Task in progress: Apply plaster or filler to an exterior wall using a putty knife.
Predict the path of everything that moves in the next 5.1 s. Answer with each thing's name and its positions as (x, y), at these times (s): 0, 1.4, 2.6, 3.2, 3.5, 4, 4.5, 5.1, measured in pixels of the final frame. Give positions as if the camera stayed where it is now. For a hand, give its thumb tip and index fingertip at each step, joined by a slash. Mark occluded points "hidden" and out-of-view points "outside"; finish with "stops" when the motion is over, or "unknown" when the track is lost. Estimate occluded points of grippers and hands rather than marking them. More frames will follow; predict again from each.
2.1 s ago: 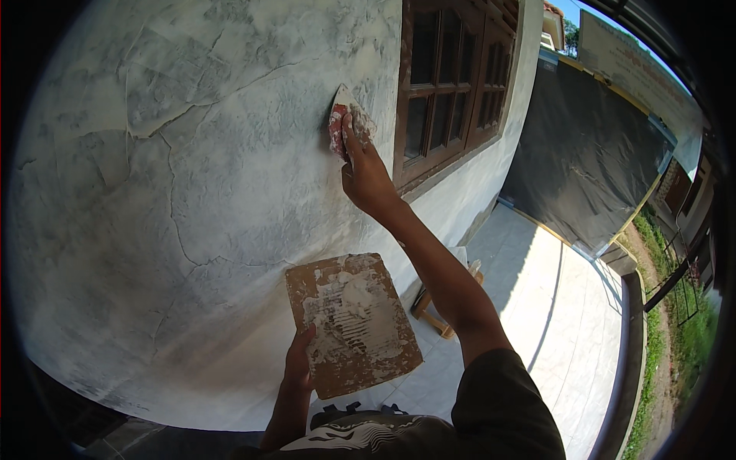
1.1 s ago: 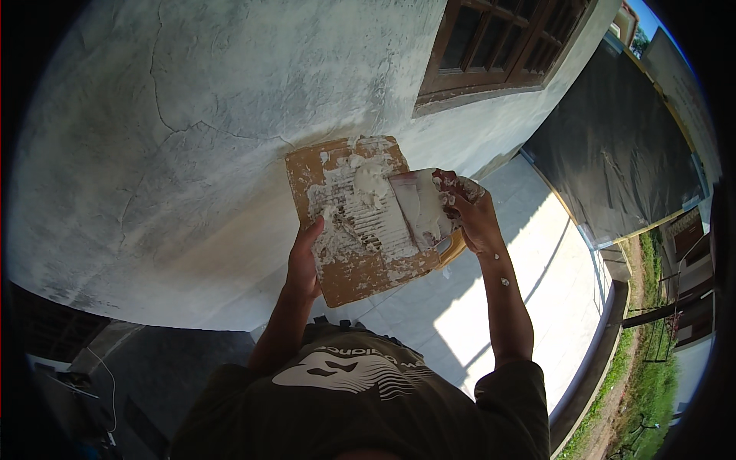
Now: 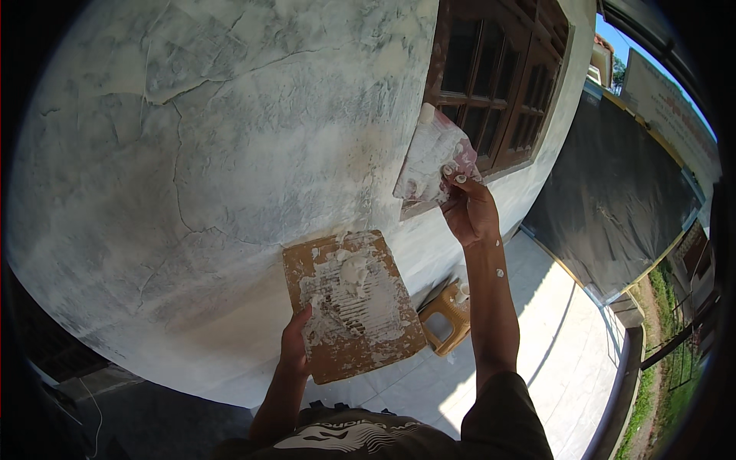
red-handled putty knife: (435, 158) (441, 49) (405, 47) (409, 134) (439, 18) (403, 35) (391, 67) (408, 175)
plaster-covered cardboard sheet: (352, 305) (350, 309) (350, 306) (353, 305) (371, 300) (354, 304) stops
left hand: (306, 307)/(324, 296) (302, 313)/(321, 304) (302, 313)/(320, 302) (307, 313)/(326, 302) (319, 314)/(335, 301) (307, 320)/(320, 307) stops
right hand: (455, 177)/(449, 153) (439, 85)/(441, 51) (405, 86)/(394, 49) (426, 162)/(417, 121) (423, 58)/(442, 10) (391, 75)/(405, 28) (383, 110)/(394, 61) (433, 195)/(415, 172)

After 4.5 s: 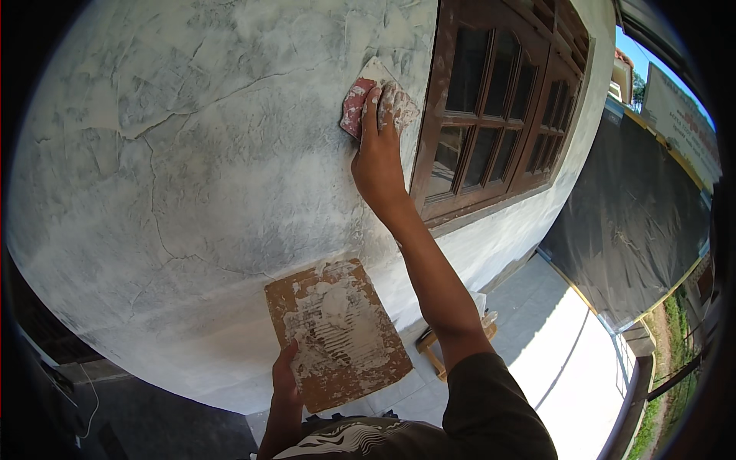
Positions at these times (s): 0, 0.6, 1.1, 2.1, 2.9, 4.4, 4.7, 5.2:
red-handled putty knife: (377, 101) (393, 214) (384, 296) (390, 317) (436, 170) (430, 108) (431, 74) (410, 71)
right hand: (371, 146)/(378, 96) (416, 235)/(401, 210) (414, 287)/(397, 279) (407, 306)/(400, 292) (452, 188)/(455, 168) (404, 135)/(434, 98) (399, 89)/(433, 62) (382, 78)/(405, 56)

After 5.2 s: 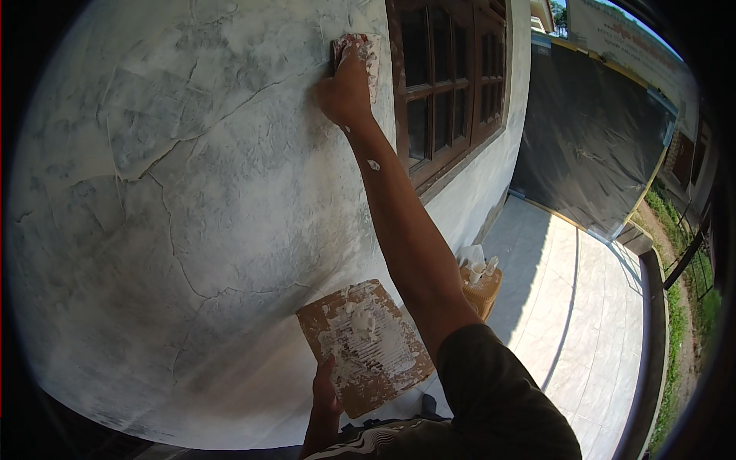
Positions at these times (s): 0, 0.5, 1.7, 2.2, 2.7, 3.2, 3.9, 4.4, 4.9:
red-handled putty knife: (357, 63) (314, 73) (336, 103) (390, 89) (350, 82) (380, 169) (401, 287) (406, 296) (397, 318)
right hand: (332, 78)/(347, 50) (290, 107)/(309, 58) (334, 141)/(324, 98) (385, 117)/(382, 87) (351, 120)/(337, 83) (393, 193)/(382, 167) (416, 274)/(399, 265) (415, 281)/(403, 274) (405, 310)/(394, 298)

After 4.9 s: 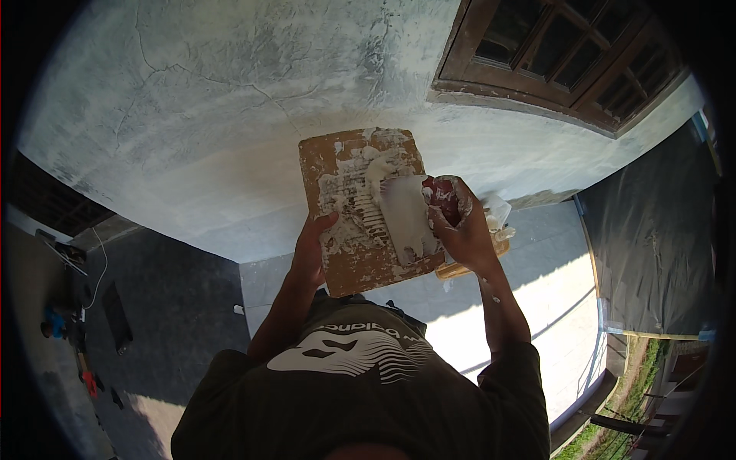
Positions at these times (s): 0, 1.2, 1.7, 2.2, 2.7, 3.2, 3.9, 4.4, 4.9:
red-handled putty knife: (415, 215) (425, 200) (459, 140) outside outside outside outside outside outside
plaster-covered cardboard sheet: (370, 212) (371, 209) (376, 205) (376, 202) (377, 200) (378, 199) (376, 205) (370, 208) hidden
right hand: (430, 214)/(429, 192) (445, 187)/(433, 171) (479, 162)/(473, 119) (550, 6)/outside outside outside (440, 35)/outside outside (448, 24)/outside

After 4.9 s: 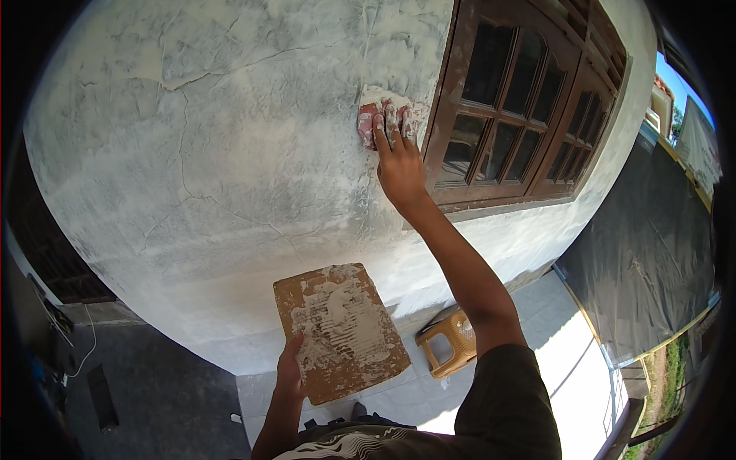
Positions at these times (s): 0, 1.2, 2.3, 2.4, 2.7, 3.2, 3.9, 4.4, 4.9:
red-handled putty knife: (389, 116) (375, 57) (372, 149) (376, 144) (427, 43) (396, 74) (451, 81) (353, 108) (477, 55)
right hand: (389, 156)/(379, 123) (374, 100)/(359, 67) (380, 181)/(362, 146) (384, 181)/(368, 144) (416, 87)/(423, 39) (370, 116)/(375, 83) (430, 113)/(449, 81) (337, 145)/(349, 105) (457, 75)/(483, 56)

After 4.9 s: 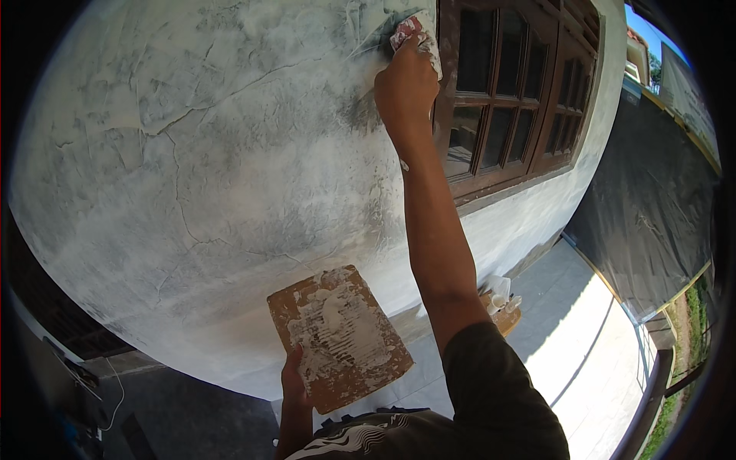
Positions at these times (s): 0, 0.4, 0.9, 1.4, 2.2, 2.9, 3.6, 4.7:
red-handled putty knife: (417, 43) (370, 77) (439, 47) (338, 122) (372, 74) (445, 59) (478, 51) (442, 43)
right hand: (402, 69)/(425, 42) (353, 117)/(371, 79) (420, 97)/(438, 67) (342, 167)/(349, 124) (342, 104)/(370, 70) (416, 95)/(447, 64) (446, 86)/(475, 57) (419, 64)/(444, 34)

